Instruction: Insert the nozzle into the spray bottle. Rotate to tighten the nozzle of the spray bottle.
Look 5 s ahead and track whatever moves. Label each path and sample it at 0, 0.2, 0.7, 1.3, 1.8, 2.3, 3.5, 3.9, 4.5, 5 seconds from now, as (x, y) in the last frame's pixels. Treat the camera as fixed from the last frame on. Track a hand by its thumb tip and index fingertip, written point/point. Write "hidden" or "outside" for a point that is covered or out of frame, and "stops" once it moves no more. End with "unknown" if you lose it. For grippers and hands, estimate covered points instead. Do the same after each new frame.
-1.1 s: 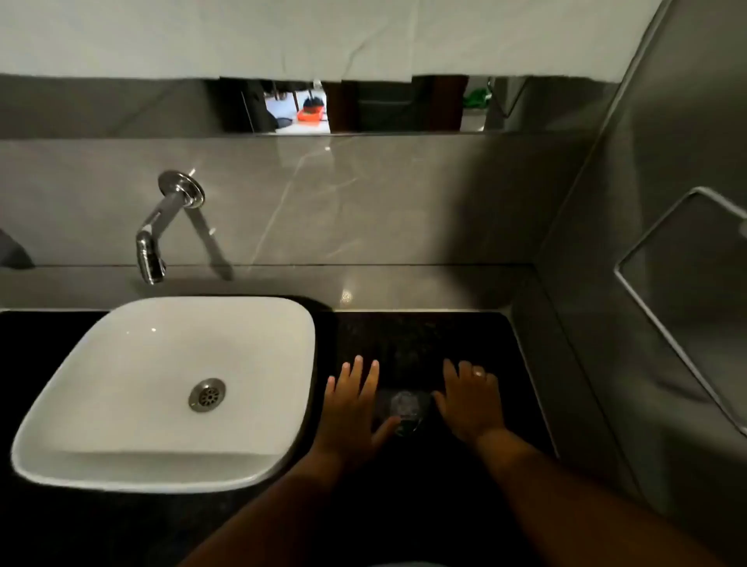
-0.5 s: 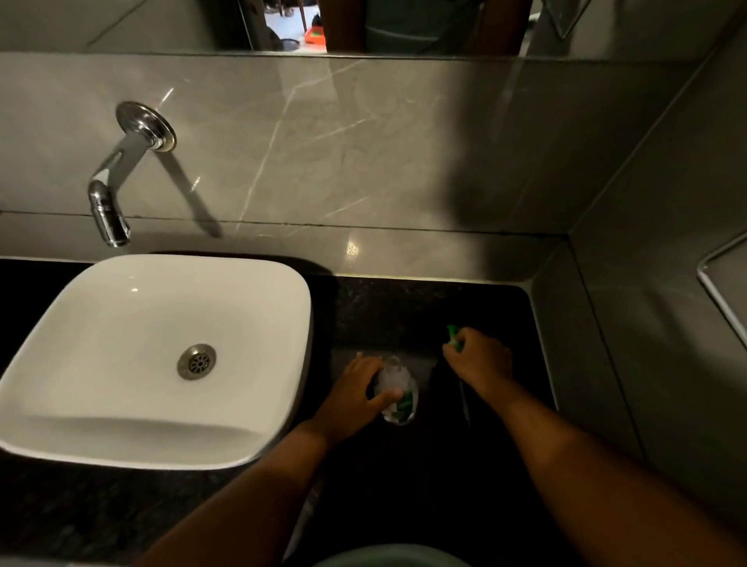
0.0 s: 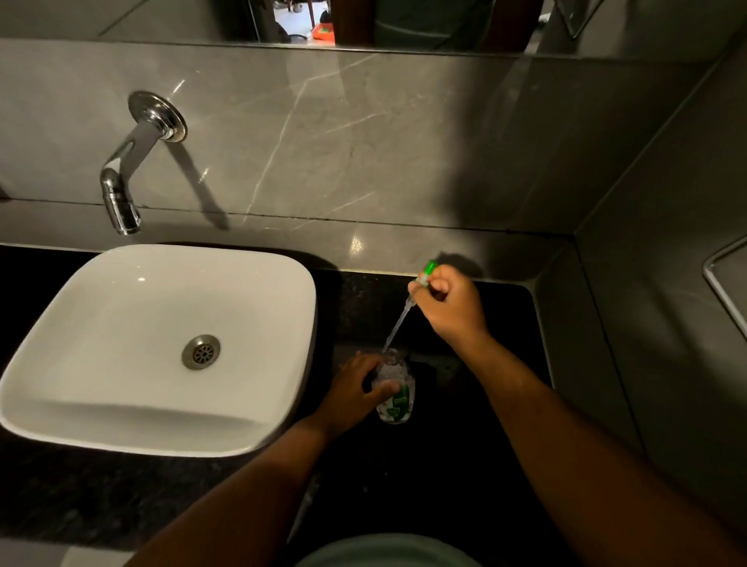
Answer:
green pump nozzle with clear tube: (424, 279) (424, 287) (403, 325) (398, 355) (405, 360) (396, 355) (394, 357) (399, 351) (397, 352) (405, 353)
left hand: (400, 381)/(392, 360) (400, 383)/(392, 360) (402, 388)/(394, 363) (405, 394)/(397, 365) (405, 395)/(396, 377) (403, 391)/(396, 370) stops
right hand: (409, 285)/(421, 291) (412, 292)/(427, 302) (393, 337)/(408, 331) (388, 370)/(407, 335) (379, 366)/(409, 330) (380, 368)/(398, 332) (381, 367)/(394, 359) (397, 366)/(393, 351) (399, 376)/(418, 335) (383, 369)/(418, 327)

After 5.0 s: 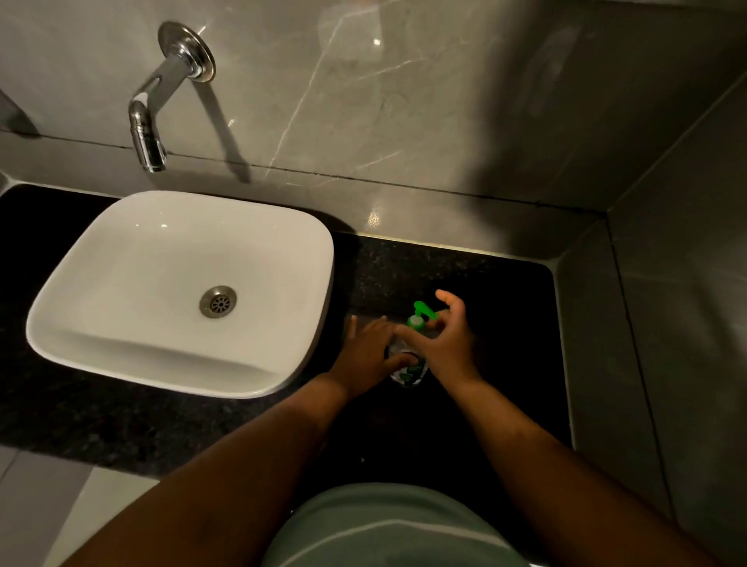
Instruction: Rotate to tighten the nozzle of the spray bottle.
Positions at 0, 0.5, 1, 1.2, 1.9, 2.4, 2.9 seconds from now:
green pump nozzle with clear tube: (419, 318) (417, 317) (414, 319) (429, 324) (415, 318) (418, 317) (424, 349)
left hand: (416, 355)/(408, 330) (417, 357)/(410, 330) (416, 357)/(408, 330) (420, 363)/(411, 334) (414, 353)/(409, 321) (413, 352)/(403, 327) (422, 381)/(409, 344)
right hand: (396, 330)/(434, 293) (399, 328)/(431, 289) (404, 335)/(424, 293) (392, 330)/(422, 300) (410, 332)/(401, 317) (402, 327)/(406, 315) (432, 336)/(416, 309)

